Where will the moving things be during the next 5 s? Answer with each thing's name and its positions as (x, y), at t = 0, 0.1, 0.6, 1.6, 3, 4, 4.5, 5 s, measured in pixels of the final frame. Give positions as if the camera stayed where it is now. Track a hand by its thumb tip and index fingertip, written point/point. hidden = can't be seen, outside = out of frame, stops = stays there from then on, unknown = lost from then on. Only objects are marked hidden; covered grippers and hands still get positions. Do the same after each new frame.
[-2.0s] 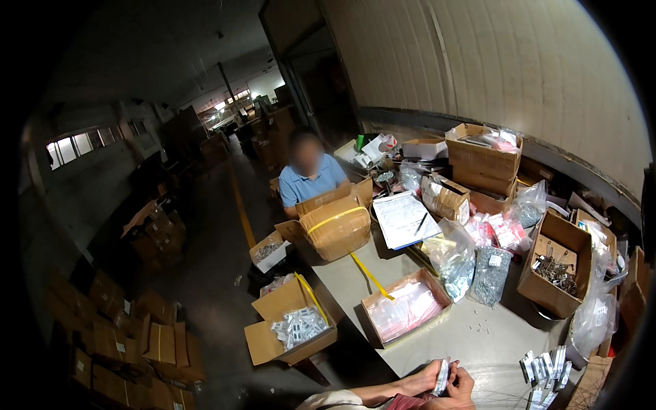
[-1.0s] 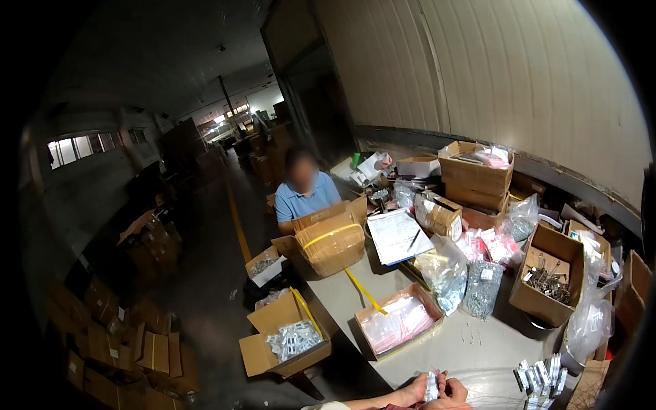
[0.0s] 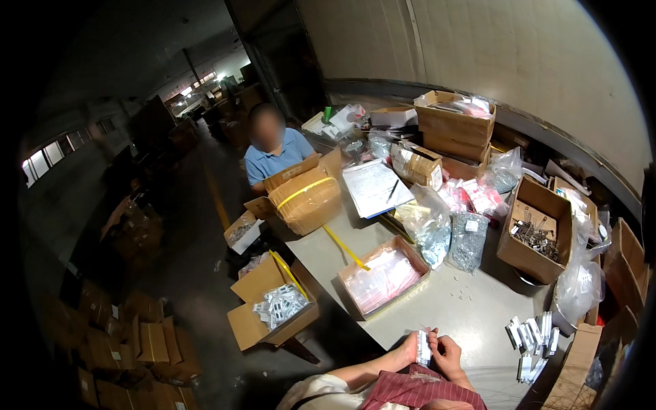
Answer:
small clear bag of white catches: (423, 348) (423, 348) (424, 347) (453, 314) (479, 288) (524, 318) (429, 352) (392, 359)
left hand: (430, 327)/(436, 330) (430, 327)/(435, 330) (430, 328)/(435, 330) (479, 287)/(493, 268) (547, 330)/(584, 268) (559, 328)/(581, 289) (557, 228)/(543, 221) (391, 360)/(385, 353)
right hand: (431, 344)/(436, 344) (430, 345)/(436, 344) (431, 345)/(437, 344) (432, 345)/(438, 344) (431, 345)/(434, 343) (493, 325)/(499, 323) (435, 343)/(436, 343) (433, 344)/(434, 342)

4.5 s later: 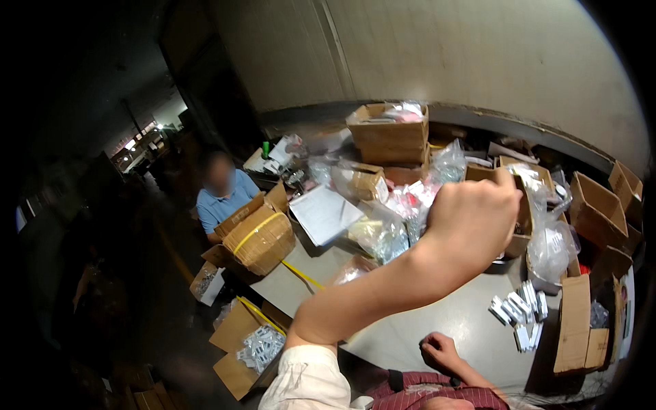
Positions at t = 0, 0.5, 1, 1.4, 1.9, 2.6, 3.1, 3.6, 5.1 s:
small clear bag of white catches: (417, 359) (386, 372) (371, 378) (365, 386) (340, 387) (307, 386) (257, 348) (256, 343) (260, 350)
left hand: (512, 207)/(495, 204) (387, 373)/(378, 368) (390, 390)/(381, 387) (388, 393)/(378, 393) outside (294, 374)/(299, 374) (251, 350)/(252, 342) (249, 348)/(249, 341) (271, 347)/(256, 342)
right hand: (425, 345)/(426, 344) (424, 347)/(424, 344) (425, 345)/(425, 344) (425, 343)/(426, 341) (429, 342)/(430, 341) (433, 338)/(435, 336) (435, 337)/(437, 336) (439, 336)/(441, 336) (444, 337)/(446, 333)

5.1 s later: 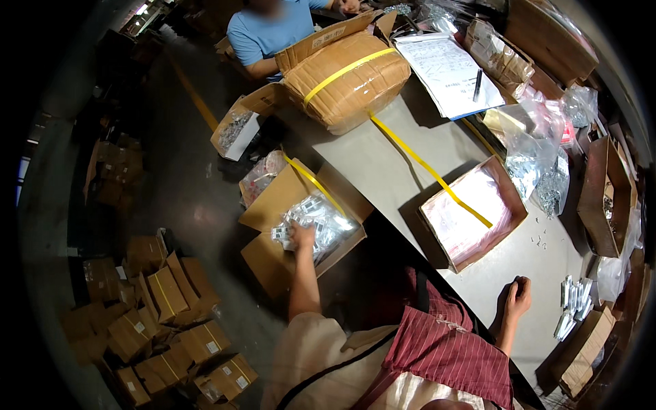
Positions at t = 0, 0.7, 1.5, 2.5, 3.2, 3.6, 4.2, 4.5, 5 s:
small clear zip bag: hidden hidden hidden (464, 197) (528, 263) (505, 304) (506, 303) (516, 304) (509, 304)
left hand: (311, 225)/(292, 217) (312, 242)/(304, 223) (475, 220)/(477, 204) (455, 208)/(452, 200) (526, 263)/(531, 255) (514, 286)/(513, 284) (521, 278)/(514, 276) (520, 287)/(516, 282) (515, 296)/(513, 286)
right hand: (517, 284)/(520, 280) (518, 284)/(521, 280) (513, 279)/(514, 277) (507, 276)/(509, 273) (532, 278)/(529, 262) (519, 291)/(512, 291) (511, 300)/(510, 298) (531, 308)/(537, 294) (515, 310)/(524, 299)

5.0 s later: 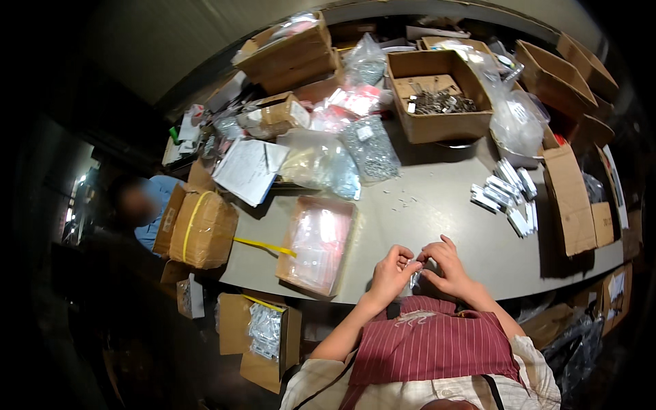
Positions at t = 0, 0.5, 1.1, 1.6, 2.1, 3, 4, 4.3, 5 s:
small clear zip bag: (415, 275) (419, 280) (415, 269) (404, 258) (403, 249) (416, 244) (419, 248) (405, 246) (404, 254)
few small screws: (405, 203) (405, 203) (405, 203) (405, 203) (409, 204) (449, 221) (436, 241) (431, 246) (409, 249)
left hand: (418, 263)/(410, 258) (427, 269)/(414, 249) (422, 280)/(416, 255) (397, 259)/(405, 231) (404, 255)/(400, 234) (419, 248)/(418, 233) (425, 255)/(428, 237) (412, 252)/(415, 237) (408, 258)/(411, 240)
right hand: (426, 274)/(423, 259) (426, 281)/(423, 266) (426, 270)/(426, 264) (419, 289)/(409, 270) (415, 209)/(419, 198) (452, 221)/(452, 219) (439, 246)/(443, 241) (435, 256)/(437, 247) (423, 265)/(411, 256)

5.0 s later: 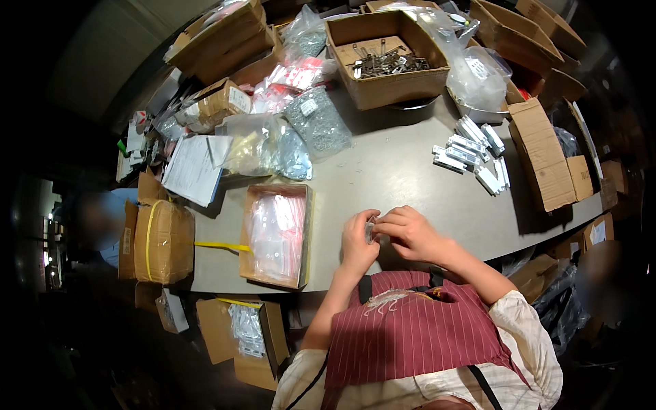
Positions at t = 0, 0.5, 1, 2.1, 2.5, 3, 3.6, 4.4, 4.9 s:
small clear zip bag: (370, 230) (374, 223) (379, 222) (377, 230) (378, 232) (380, 235) (381, 238) (383, 236) (381, 245)
pair of white magnetic catches: (449, 160) (446, 159) (428, 184) (400, 238) (402, 246) (406, 246) (408, 247) (410, 244) (432, 193)
single white magnetic catch: (462, 155) (465, 155) (443, 173) (438, 180) stops
left hand: (375, 233)/(375, 214) (379, 226)/(375, 212) (390, 225)/(384, 214) (395, 226)/(394, 221) (398, 235)/(395, 224) (401, 233)/(395, 223) (397, 239)/(393, 230) (399, 236)/(393, 227) (397, 235)/(400, 229)
right hand: (392, 239)/(378, 232) (438, 183)/(440, 162) (431, 190)/(432, 181) (405, 236)/(404, 230) (405, 245)/(405, 236) (402, 247)/(403, 235) (402, 247)/(402, 235) (403, 242)/(401, 232) (429, 195)/(423, 182)

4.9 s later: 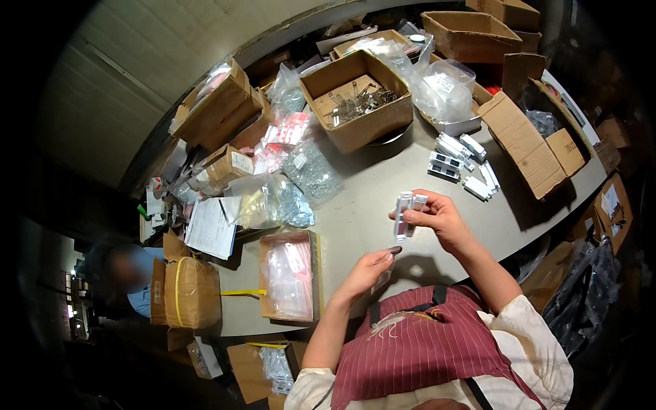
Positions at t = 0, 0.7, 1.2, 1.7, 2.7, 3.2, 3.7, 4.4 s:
small clear zip bag: (383, 272) (393, 262) (393, 275) (394, 272) (392, 277) (384, 246) (392, 261) (387, 271)
pair of white magnetic catches: (408, 214) (392, 229) (391, 238) (391, 251) (393, 280) (384, 247) (393, 266) (387, 273)
left hand: (396, 260)/(399, 254) (409, 255)/(410, 250) (404, 251)/(409, 242) (403, 254)/(411, 256) (379, 246)/(406, 249) (390, 250)/(396, 245) (378, 247)/(377, 248) (380, 260)/(380, 258)
right hand: (408, 217)/(402, 207) (392, 228)/(388, 219) (391, 240)/(386, 233) (392, 230)/(389, 227) (391, 254)/(385, 254) (397, 241)/(396, 235) (394, 247)/(397, 243) (387, 258)/(389, 253)

